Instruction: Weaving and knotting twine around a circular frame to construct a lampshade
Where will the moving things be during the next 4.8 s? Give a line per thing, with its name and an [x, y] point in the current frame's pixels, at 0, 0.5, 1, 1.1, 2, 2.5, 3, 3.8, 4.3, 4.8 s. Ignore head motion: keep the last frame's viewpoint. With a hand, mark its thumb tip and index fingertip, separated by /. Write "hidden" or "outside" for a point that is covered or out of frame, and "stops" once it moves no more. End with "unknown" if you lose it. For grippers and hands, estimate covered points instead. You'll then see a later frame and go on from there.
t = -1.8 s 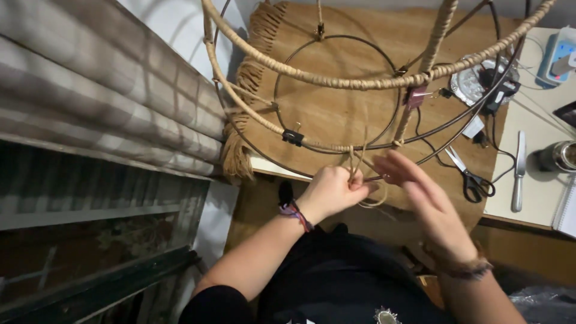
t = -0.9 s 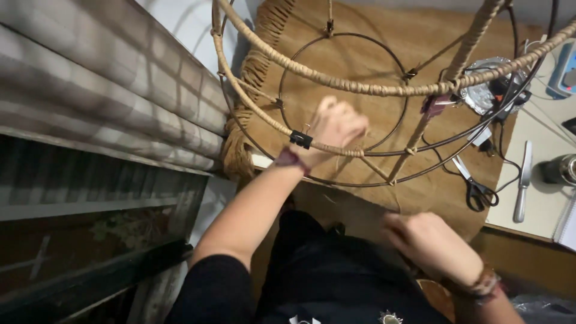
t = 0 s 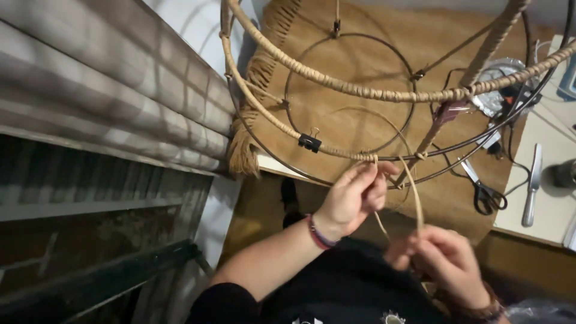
tan twine strand: [414, 189] [382, 220] [434, 179] [433, 173] [390, 180] [385, 195] [380, 224] [408, 197] [385, 151] [396, 165]
left hand: [376, 168]/[397, 172] [376, 188]/[399, 197] [372, 189]/[380, 209] [367, 188]/[374, 205] [391, 195]/[392, 226] [389, 196]/[393, 225] [386, 202]/[371, 220] [386, 197]/[385, 185] [385, 135]/[387, 129] [375, 138]/[372, 118]
right hand: [416, 241]/[406, 255] [389, 250]/[392, 249] [407, 216]/[416, 199] [425, 197]/[444, 164] [422, 243]/[422, 236] [422, 243]/[423, 245] [418, 242]/[417, 241] [420, 217]/[408, 209] [410, 159]/[399, 152] [431, 187]/[419, 192]

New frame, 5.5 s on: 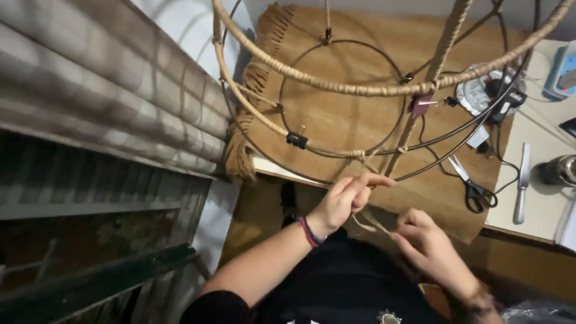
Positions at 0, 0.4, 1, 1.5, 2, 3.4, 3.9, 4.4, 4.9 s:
tan twine strand: [371, 221] [374, 217] [374, 219] [385, 211] [377, 211] [362, 174] [360, 152] [369, 150] [388, 203]
left hand: [364, 176]/[389, 187] [383, 193]/[364, 204] [368, 191]/[394, 199] [376, 186]/[371, 196] [373, 192]/[369, 199] [374, 197]/[380, 178] [361, 152]/[357, 151] [364, 123]/[363, 95] [365, 169]/[380, 174]
right hand: [394, 239]/[400, 243] [397, 192]/[379, 162] [394, 235]/[399, 240] [423, 213]/[410, 220] [408, 221]/[399, 222] [387, 195]/[377, 175] [384, 158]/[374, 144] [393, 167]/[378, 174] [427, 230]/[411, 242]

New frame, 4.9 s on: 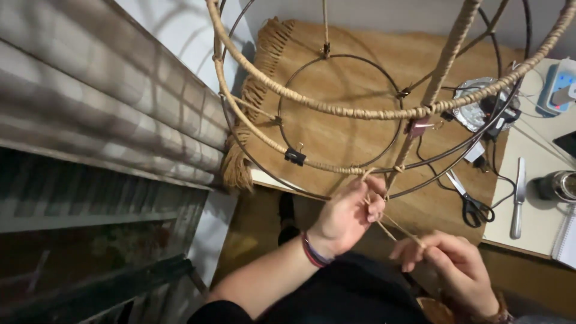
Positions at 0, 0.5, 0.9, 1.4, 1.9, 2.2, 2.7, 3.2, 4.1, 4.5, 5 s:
tan twine strand: [389, 223] [383, 236] [378, 177] [384, 180] [394, 192] [373, 233] [385, 209] [385, 212] [374, 157] [389, 203] [374, 240]
left hand: [365, 187]/[380, 193] [368, 189]/[388, 196] [382, 203]/[368, 212] [387, 210]/[367, 214] [388, 206]/[369, 205] [382, 205]/[371, 218] [389, 202]/[365, 212] [363, 189]/[365, 197] [400, 130]/[390, 124] [356, 180]/[372, 187] [363, 187]/[372, 197]
right hand: [427, 252]/[412, 263] [445, 287]/[442, 290] [407, 226]/[399, 195] [409, 229]/[400, 203] [419, 224]/[402, 205] [403, 243]/[407, 233] [414, 224]/[406, 196] [408, 241]/[406, 224] [375, 166]/[377, 152] [398, 247]/[383, 254] [419, 255]/[407, 266]

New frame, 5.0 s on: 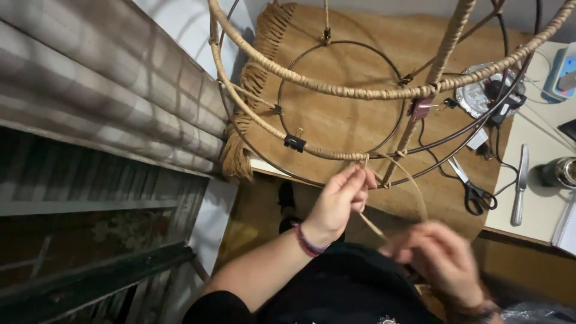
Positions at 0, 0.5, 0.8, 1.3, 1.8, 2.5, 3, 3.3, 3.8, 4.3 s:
tan twine strand: [373, 225] [377, 218] [381, 175] [377, 196] [376, 176] [388, 167] [412, 175] [374, 206] [355, 196] [369, 165]
left hand: [361, 172]/[371, 182] [383, 177]/[391, 207] [382, 187]/[370, 193] [381, 192]/[393, 213] [381, 187]/[393, 200] [390, 194]/[373, 207] [390, 202]/[374, 211] [365, 187]/[379, 183] [364, 158]/[359, 162] [385, 120]/[379, 107]
right hand: [419, 239]/[406, 250] [399, 240]/[406, 246] [419, 207]/[402, 188] [406, 234]/[410, 234] [421, 239]/[417, 236] [410, 221]/[401, 211] [408, 220]/[396, 205] [406, 232]/[406, 231] [405, 176]/[391, 157] [388, 161]/[375, 160]

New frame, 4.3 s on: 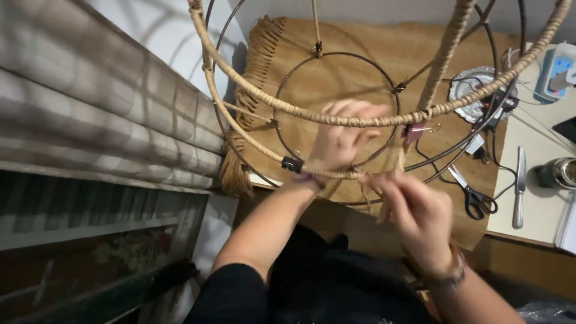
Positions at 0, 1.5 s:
tan twine strand: [364, 184] [388, 209]
left hand: [377, 138]/[371, 125] [393, 220]/[365, 228]
right hand: [381, 182]/[369, 181] [408, 230]/[400, 222]

